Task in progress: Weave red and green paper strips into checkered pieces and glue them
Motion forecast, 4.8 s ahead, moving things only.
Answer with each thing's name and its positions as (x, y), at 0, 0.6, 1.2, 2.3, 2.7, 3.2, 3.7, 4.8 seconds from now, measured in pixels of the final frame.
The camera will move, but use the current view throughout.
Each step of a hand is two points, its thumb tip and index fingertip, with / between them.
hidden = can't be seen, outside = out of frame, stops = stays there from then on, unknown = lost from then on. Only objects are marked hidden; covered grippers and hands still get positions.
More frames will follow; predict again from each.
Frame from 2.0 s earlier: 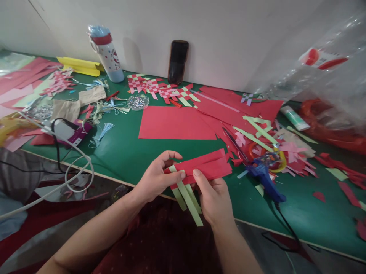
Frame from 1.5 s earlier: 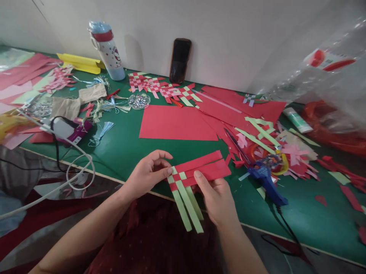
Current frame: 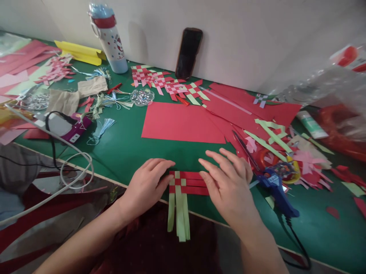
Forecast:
red and green woven paper strips: (185, 187) (187, 187) (185, 189) (183, 174) (183, 173) (184, 173) (183, 173) (179, 173)
left hand: (168, 173)/(175, 165) (178, 197)/(183, 177) (180, 195)/(182, 176) (180, 217)/(186, 189) (177, 218)/(183, 193) (175, 221)/(181, 187) (176, 232)/(186, 196) (172, 205)/(176, 165)
right hand: (202, 171)/(198, 163) (199, 192)/(193, 182) (194, 190)/(188, 180) (189, 188)/(184, 178) (189, 189)/(183, 179) (194, 187)/(190, 175) (189, 188)/(184, 175) (183, 176)/(179, 160)

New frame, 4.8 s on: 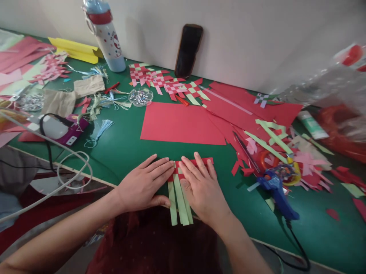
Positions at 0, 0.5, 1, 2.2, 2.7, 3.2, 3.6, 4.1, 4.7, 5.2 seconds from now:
red and green woven paper strips: (180, 177) (181, 195) (200, 209) (185, 182) (186, 182) (184, 184) stops
blue hot glue gun: (273, 186) (273, 186) (273, 186) (277, 189) (287, 202) (303, 222) (264, 210) (260, 207) (257, 208) (255, 206)
left hand: (172, 209)/(176, 168) (157, 201)/(172, 188) (182, 205)/(186, 204) (176, 196)/(184, 182) (178, 197)/(185, 183) (182, 168)/(187, 163) (181, 165)/(184, 166) (182, 164)/(187, 163) (183, 168)/(187, 164) (185, 176)/(186, 178)
right hand: (183, 180)/(179, 162) (192, 225)/(180, 208) (206, 216)/(199, 208) (278, 202)/(291, 191) unknown

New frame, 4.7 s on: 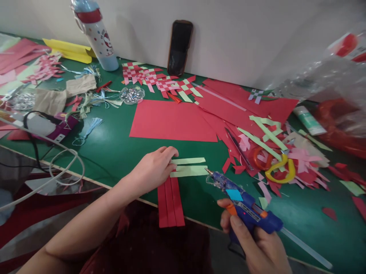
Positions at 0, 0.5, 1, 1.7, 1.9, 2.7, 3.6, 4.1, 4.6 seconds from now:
blue hot glue gun: (244, 204) (242, 203) (242, 204) (242, 206) (242, 207) (240, 207) (216, 202) (208, 191) (209, 192)
left hand: (171, 164)/(176, 160) (173, 173)/(174, 175) (173, 175)/(174, 175) (160, 169)/(173, 176) (161, 178)/(176, 179) (169, 179)/(177, 177) (175, 168)/(172, 173) (173, 168)/(172, 173) (175, 170)/(174, 173)
right hand: (231, 215)/(224, 204) (230, 211)/(221, 204) (228, 211)/(220, 203) (229, 212)/(221, 204) (230, 212)/(220, 203) (229, 215)/(219, 210) (210, 216)/(201, 214) (205, 203)/(210, 222) (204, 203)/(211, 217)

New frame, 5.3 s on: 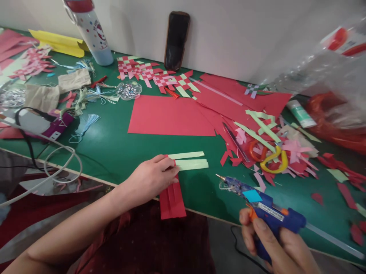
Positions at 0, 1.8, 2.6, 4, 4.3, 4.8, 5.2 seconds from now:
red and green woven paper strips: (176, 175) (169, 167) stops
blue hot glue gun: (265, 207) hidden hidden hidden outside (298, 269) (245, 238)
small red paper scrap: hidden hidden hidden hidden hidden (229, 198) (205, 188)
left hand: (176, 177)/(177, 171) (257, 180)/(262, 181) (263, 188)/(268, 188) (214, 165)/(210, 168) (205, 175)/(204, 179) (231, 195)/(225, 196) (203, 194)/(203, 191)

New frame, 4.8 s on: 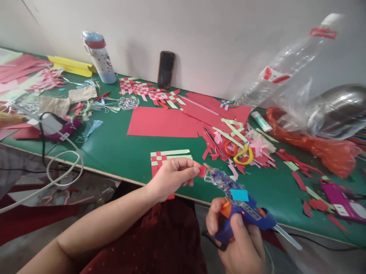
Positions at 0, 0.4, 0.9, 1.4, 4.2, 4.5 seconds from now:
blue hot glue gun: (240, 204) (212, 196) (205, 199) (201, 196) hidden (223, 195)
small red paper scrap: (202, 171) (185, 163) (176, 171) (175, 175) hidden hidden
left hand: (202, 167)/(200, 172) (183, 165)/(185, 168) (175, 176)/(174, 172) (174, 180)/(174, 175) (153, 170)/(159, 162) (156, 171)/(160, 167)
right hand: (236, 209)/(216, 210) (210, 201)/(194, 204) (203, 206)/(188, 218) (202, 207)/(190, 223) unknown

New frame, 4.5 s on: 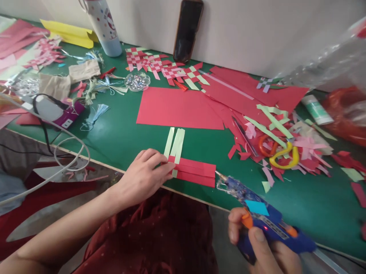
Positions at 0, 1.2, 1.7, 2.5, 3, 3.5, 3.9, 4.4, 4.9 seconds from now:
blue hot glue gun: (263, 216) (258, 217) (225, 208) (217, 192) (236, 211) (242, 220) (233, 211) (213, 193) (203, 182)
left hand: (171, 173)/(175, 167) (180, 167)/(178, 169) (179, 163)/(178, 169) (178, 163)/(176, 170) (174, 166)/(178, 169) (174, 175)/(180, 166) (180, 168)/(178, 166) (175, 160)/(174, 168) (176, 161)/(173, 168)
right hand: (255, 220)/(240, 216) (252, 227)/(236, 221) (219, 217)/(211, 213) (211, 205)/(206, 208) (227, 223)/(223, 231) (236, 230)/(227, 233) (226, 224)/(218, 223) (205, 202)/(204, 204) (194, 192)/(205, 214)

